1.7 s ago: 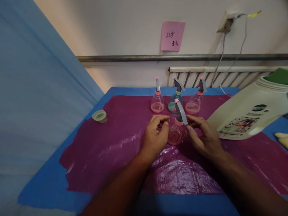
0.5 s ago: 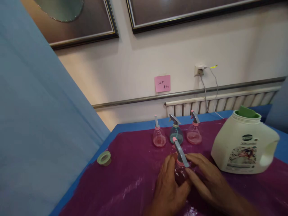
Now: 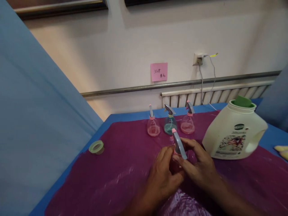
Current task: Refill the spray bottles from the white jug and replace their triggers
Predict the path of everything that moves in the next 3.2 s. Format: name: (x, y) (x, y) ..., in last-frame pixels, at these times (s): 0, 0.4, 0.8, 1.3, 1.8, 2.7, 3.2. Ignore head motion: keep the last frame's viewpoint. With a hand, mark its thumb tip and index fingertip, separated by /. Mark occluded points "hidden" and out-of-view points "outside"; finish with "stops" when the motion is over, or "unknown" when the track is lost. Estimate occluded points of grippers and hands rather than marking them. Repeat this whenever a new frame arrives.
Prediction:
clear pink spray bottle: (177, 164) (175, 161) (173, 159) (174, 159) (174, 160) (174, 161) (175, 155)
grey and pink spray trigger: (178, 145) (176, 141) (173, 139) (173, 141) (173, 142) (172, 143) (187, 124)
left hand: (181, 169)/(181, 150) (181, 167)/(180, 147) (182, 165)/(176, 145) (182, 165)/(179, 148) (182, 165)/(178, 147) (183, 166)/(179, 148) (186, 170)/(171, 138)
right hand: (176, 154)/(179, 140) (176, 149)/(179, 134) (175, 150)/(177, 133) (176, 150)/(179, 132) (176, 151)/(181, 130) (177, 150)/(181, 132) (184, 134)/(184, 125)

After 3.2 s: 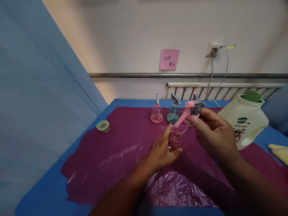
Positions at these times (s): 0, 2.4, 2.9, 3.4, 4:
grey and pink spray trigger: (194, 109) (102, 152) stops
white jug with green spout: (244, 123) (244, 123) (234, 123) (245, 121) (228, 125)
left hand: (182, 152)/(172, 125) (176, 146)/(170, 125) (172, 147)/(166, 123) (173, 144)/(168, 127) (174, 141)/(166, 122)
right hand: (189, 118)/(189, 111) (246, 125)/(262, 114) (247, 124)/(247, 125) (259, 118)/(259, 115) (242, 117)/(234, 112)

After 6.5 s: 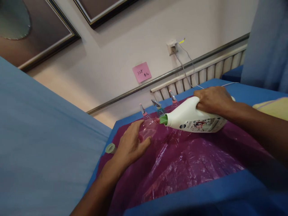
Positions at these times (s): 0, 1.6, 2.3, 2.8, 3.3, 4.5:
clear pink spray bottle: (148, 130) (150, 128) (150, 128) (151, 126) (151, 126) (155, 125)
left hand: (147, 138)/(146, 121) (145, 138)/(148, 122) (144, 137)/(150, 118) (144, 135)/(149, 118) (144, 134)/(148, 122) (145, 130)/(155, 119)
right hand: (197, 101)/(198, 101) (189, 103)/(192, 103) stops

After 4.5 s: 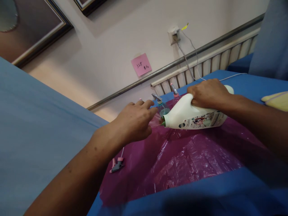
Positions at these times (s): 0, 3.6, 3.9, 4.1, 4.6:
clear pink spray bottle: (155, 121) (158, 132) (156, 133) (158, 134) (160, 137)
grey and pink spray trigger: (117, 166) (100, 177) (96, 136) (116, 109) (140, 127)
white jug with green spout: (196, 112) (204, 102) stops
left hand: (145, 126)/(155, 115) (163, 138)/(152, 126) (159, 136)/(152, 126) (161, 140)/(153, 127) (164, 144)/(157, 127)
right hand: (192, 97)/(192, 97) (113, 167)/(117, 169) (118, 133)/(109, 130) (136, 114)/(136, 106) (153, 130)/(154, 124)

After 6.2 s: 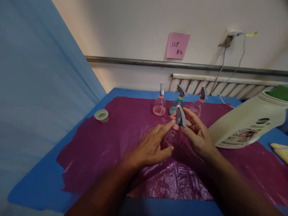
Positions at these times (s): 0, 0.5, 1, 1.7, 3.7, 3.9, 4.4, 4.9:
clear pink spray bottle: (172, 140) (174, 141) (173, 140) (169, 140) (131, 104) stops
grey and pink spray trigger: (180, 117) (181, 118) (180, 116) (180, 117) (129, 87) stops
left hand: (173, 150)/(174, 120) (173, 151)/(175, 122) (173, 151)/(172, 120) (170, 150)/(170, 119) (132, 112)/(121, 102) (123, 126)/(115, 116) (118, 122)/(112, 112) (164, 108)/(154, 97)
right hand: (180, 126)/(181, 109) (173, 128)/(182, 110) (180, 127)/(182, 108) (171, 129)/(181, 113) (164, 141)/(159, 133) (164, 141)/(158, 134) (162, 142)/(157, 134) (167, 139)/(162, 133)

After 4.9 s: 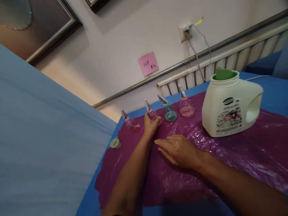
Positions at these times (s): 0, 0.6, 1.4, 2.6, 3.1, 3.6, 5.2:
clear pink spray bottle: (154, 118) (165, 138) (172, 144) (172, 145) (172, 145) (172, 145) hidden
grey and pink spray trigger: (148, 106) (156, 119) (162, 129) (163, 129) (164, 128) (164, 130) (121, 175)
left hand: (160, 117)/(149, 111) (172, 141)/(164, 127) (178, 150)/(171, 134) (180, 150)/(172, 134) (180, 151)/(172, 132) (181, 152)/(171, 128) unknown
right hand: (161, 149)/(156, 145) (169, 129)/(167, 122) (168, 138)/(169, 124) (168, 139)/(169, 119) (169, 139)/(168, 119) (170, 140)/(168, 121) (130, 164)/(128, 163)

